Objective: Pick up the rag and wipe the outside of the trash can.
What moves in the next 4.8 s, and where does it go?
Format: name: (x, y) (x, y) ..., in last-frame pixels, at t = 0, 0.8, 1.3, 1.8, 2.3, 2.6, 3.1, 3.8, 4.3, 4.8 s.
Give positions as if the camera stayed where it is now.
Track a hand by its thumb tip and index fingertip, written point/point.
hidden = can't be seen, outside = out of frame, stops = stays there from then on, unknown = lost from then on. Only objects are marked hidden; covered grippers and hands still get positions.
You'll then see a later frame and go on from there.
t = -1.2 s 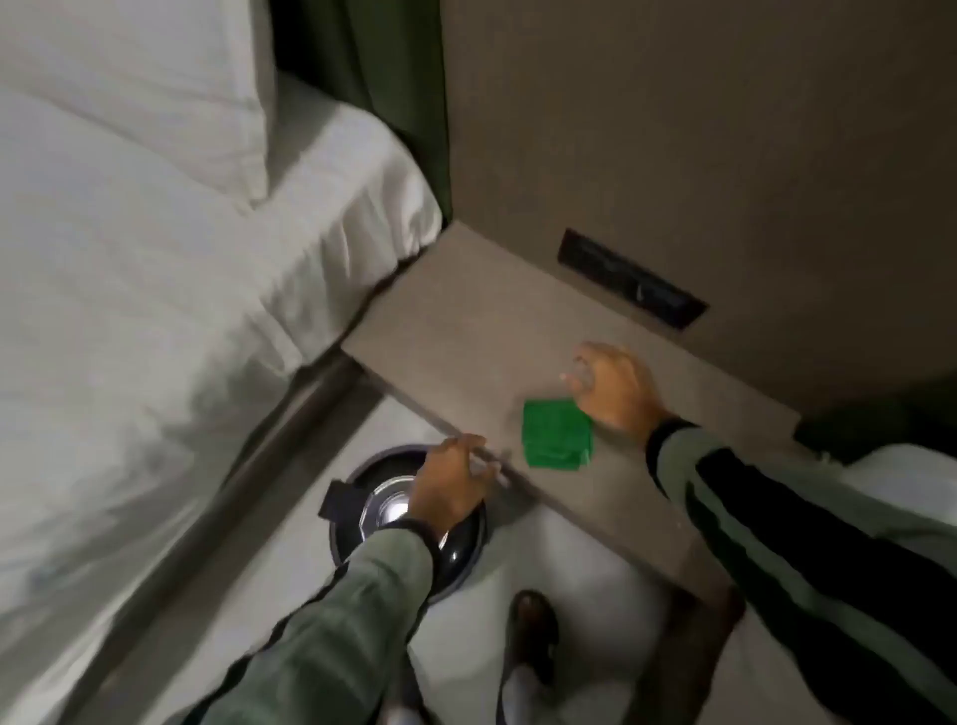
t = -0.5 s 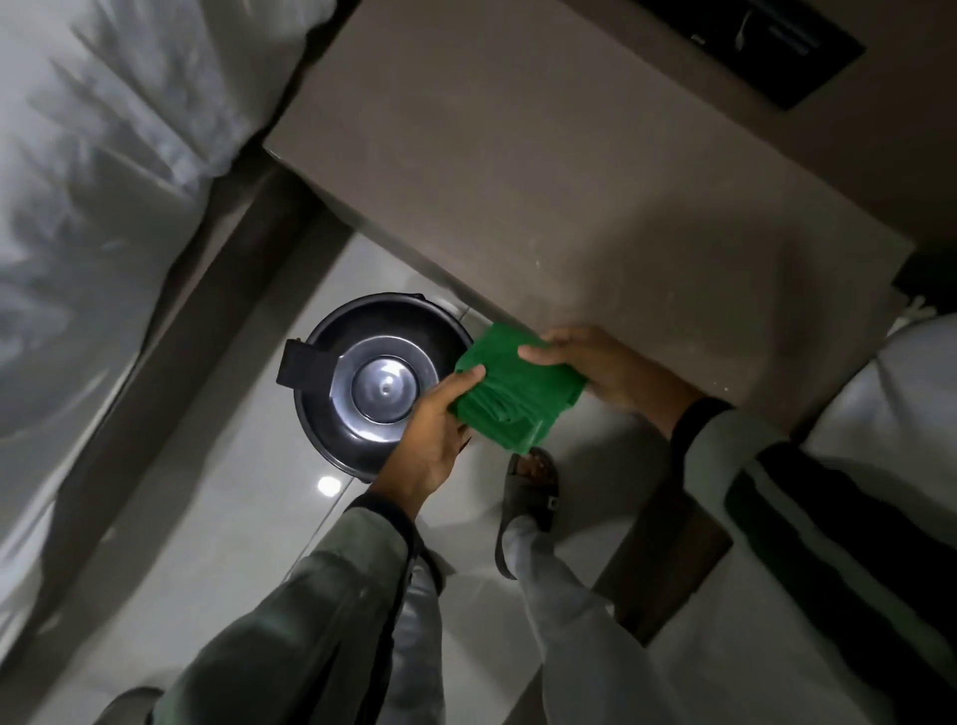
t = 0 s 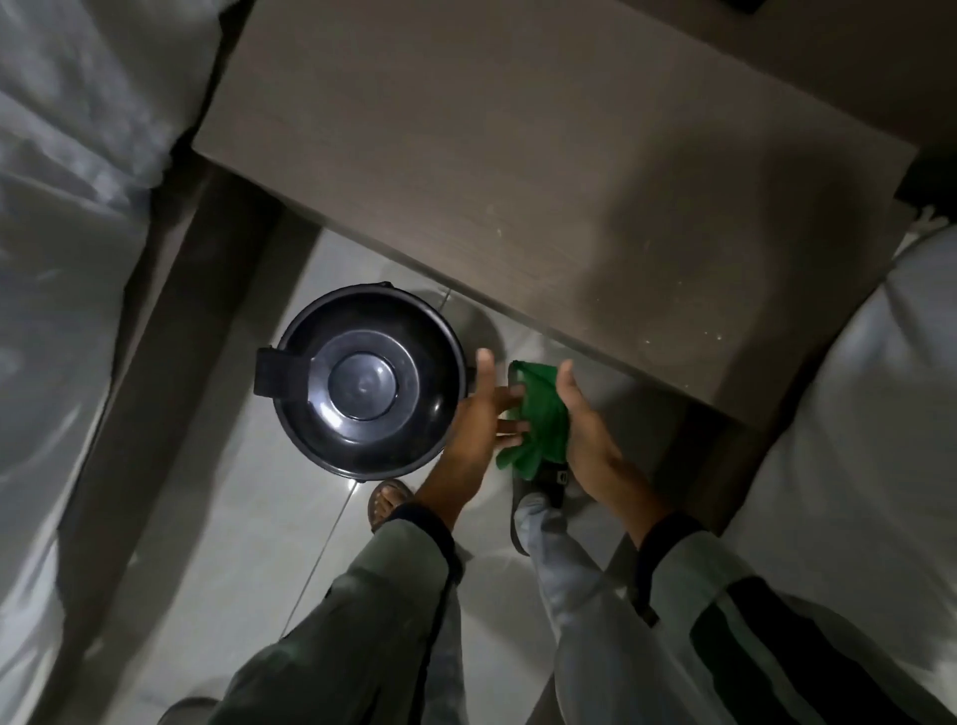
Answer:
green rag: (537, 417) (485, 383) (406, 391) (372, 358) (316, 369) (395, 340) (414, 337) (425, 366) (391, 367) (428, 398)
black pedal trash can: (368, 383) (331, 414) (300, 428) (287, 421) (289, 405) (304, 408) (305, 341) (308, 327) (313, 332) (329, 342)
left hand: (490, 355)/(530, 389) (381, 445)/(299, 377) (273, 483)/(216, 392) (276, 483)/(212, 387) (284, 433)/(220, 346) (303, 410)/(223, 341) (333, 404)/(266, 323) (307, 355)/(243, 284) (324, 369)/(253, 295) (389, 400)/(321, 325)
right hand: (559, 365)/(518, 382) (485, 396)/(488, 362) (397, 419)/(416, 384) (378, 382)/(373, 348) (322, 403)/(301, 364) (402, 362)/(401, 325) (409, 330)/(414, 311) (423, 356)/(437, 355) (392, 379)/(409, 346) (434, 397)/(439, 377)

